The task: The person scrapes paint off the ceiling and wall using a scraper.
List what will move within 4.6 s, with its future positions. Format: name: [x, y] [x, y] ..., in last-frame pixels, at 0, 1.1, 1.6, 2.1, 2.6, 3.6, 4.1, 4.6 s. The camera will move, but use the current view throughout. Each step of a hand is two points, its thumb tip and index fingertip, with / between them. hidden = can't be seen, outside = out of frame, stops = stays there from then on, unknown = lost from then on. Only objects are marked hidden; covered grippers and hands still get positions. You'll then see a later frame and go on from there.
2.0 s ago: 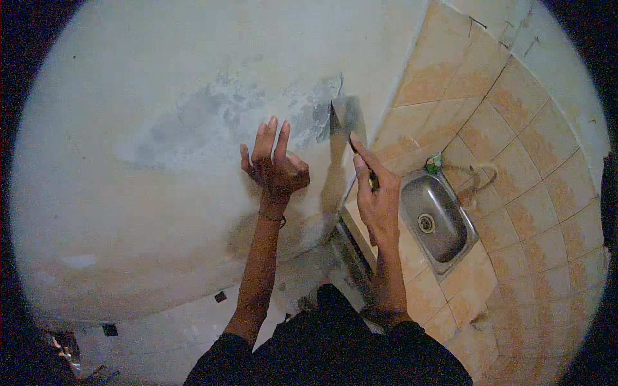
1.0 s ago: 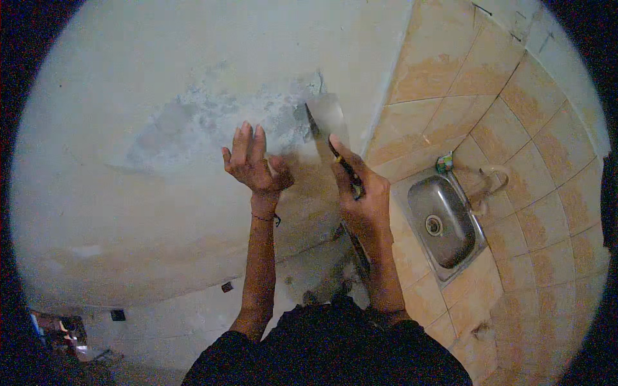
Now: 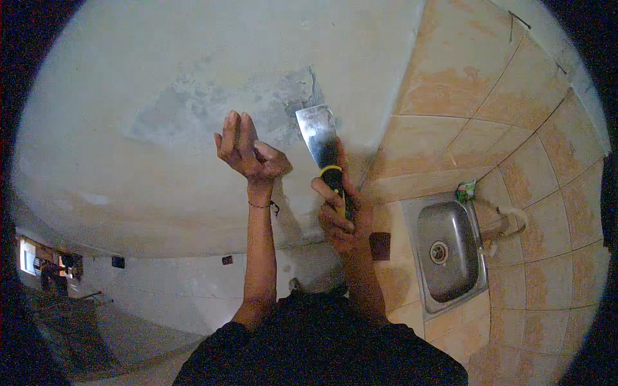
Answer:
metal scraper with black and yellow handle: [329, 166] [340, 172] [346, 162] [345, 161] [338, 165] stops
left hand: [258, 140]/[244, 115] [266, 140]/[250, 112] [283, 134]/[270, 100] [279, 136]/[267, 105] [268, 136]/[255, 107] [267, 141]/[256, 111] stops
right hand: [348, 176]/[330, 178] [358, 177]/[350, 187] [365, 170]/[351, 166] [359, 168]/[353, 176] [359, 174]/[351, 181] [352, 178]/[347, 188] [350, 174]/[348, 192] [355, 178]/[348, 189]

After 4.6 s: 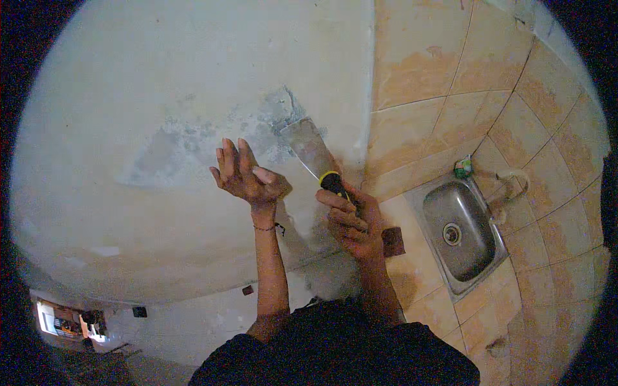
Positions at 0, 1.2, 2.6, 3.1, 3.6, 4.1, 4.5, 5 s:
metal scraper with black and yellow handle: [327, 174] [329, 173] [329, 166] [347, 175] [334, 176] [330, 178] [330, 176] [332, 173]
left hand: [254, 165]/[241, 139] [255, 165]/[242, 138] [259, 166]/[244, 137] [258, 163]/[243, 136] [258, 160]/[243, 135] [257, 161]/[242, 133] [259, 162]/[252, 135] [265, 163]/[253, 139]
right hand: [347, 179]/[343, 191] [348, 177]/[345, 190] [348, 174]/[348, 188] [343, 192]/[350, 165] [351, 181]/[331, 186] [345, 181]/[342, 197] [345, 178]/[342, 194] [348, 179]/[320, 174]

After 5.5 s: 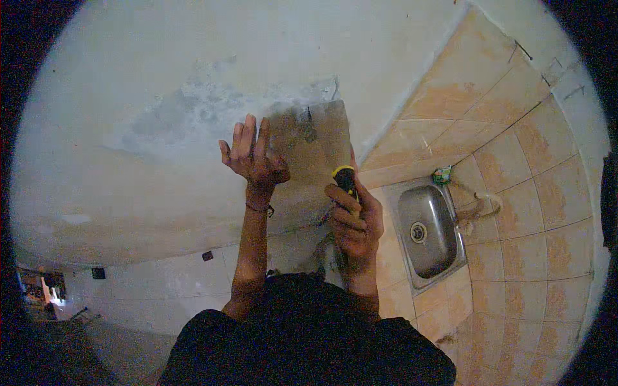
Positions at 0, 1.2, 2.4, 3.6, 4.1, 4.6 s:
metal scraper with black and yellow handle: [342, 167] [342, 173] [345, 178] [328, 181] [337, 182] [338, 168]
right hand: [357, 178]/[354, 196] [359, 182]/[353, 194] [353, 185]/[344, 191] [344, 187]/[333, 191] [341, 204]/[344, 174] [335, 188]/[335, 166]

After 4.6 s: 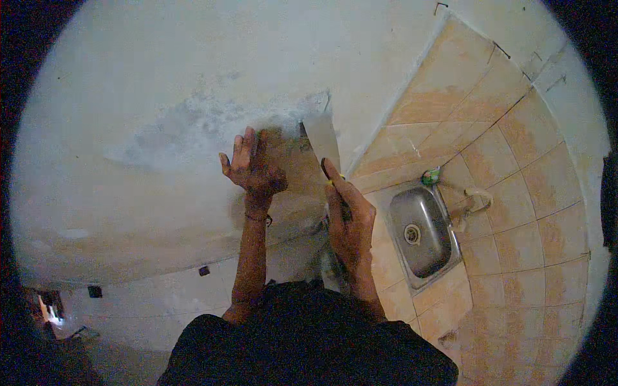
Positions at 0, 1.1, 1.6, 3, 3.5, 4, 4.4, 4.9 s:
right hand: [331, 193]/[330, 172] [336, 192]/[334, 170] [338, 187]/[335, 167] [336, 187]/[333, 162] [337, 185]/[334, 162] [339, 186]/[336, 164] [337, 186]/[334, 164] [339, 186]/[343, 162]

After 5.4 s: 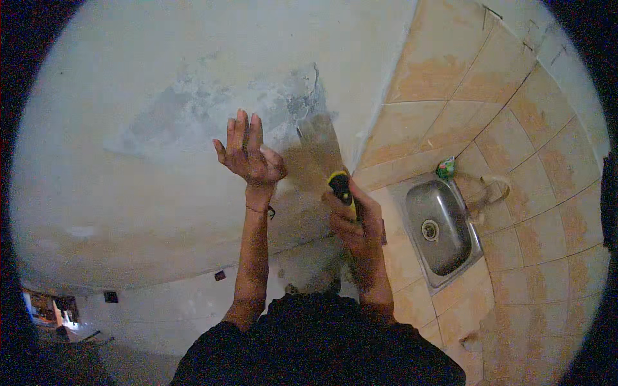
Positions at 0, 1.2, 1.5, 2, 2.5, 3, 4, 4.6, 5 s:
metal scraper with black and yellow handle: [336, 173] [326, 150] [329, 155] [329, 151] [314, 189] [339, 162] [345, 160] [347, 158] [338, 154]
left hand: [264, 145]/[256, 114] [254, 143]/[241, 118] [255, 145]/[244, 119] [258, 143]/[246, 115] [266, 139]/[255, 108] [267, 138]/[253, 108] [260, 141]/[245, 113] stops
right hand: [357, 180]/[337, 176] [350, 157]/[331, 134] [353, 160]/[331, 139] [348, 157]/[328, 141] [322, 201]/[319, 178] [337, 174]/[335, 151] [362, 166]/[349, 164] [366, 160]/[357, 163] [359, 157]/[337, 133]

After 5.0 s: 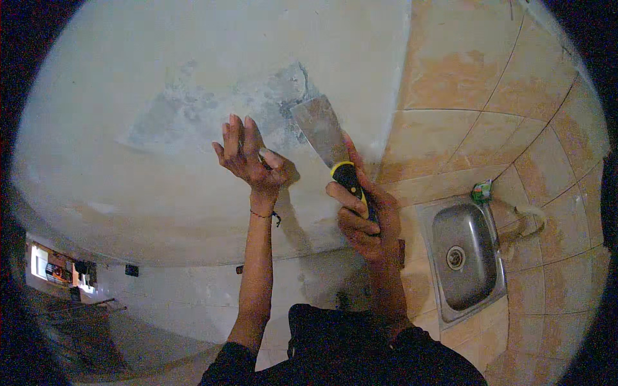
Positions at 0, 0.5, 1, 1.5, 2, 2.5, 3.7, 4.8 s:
right hand: [364, 170]/[343, 141] [360, 170]/[341, 139] [359, 172]/[339, 142] [360, 175]/[339, 143] [361, 173]/[341, 143] [361, 169]/[341, 143] [368, 170]/[347, 168] [366, 167]/[345, 155]

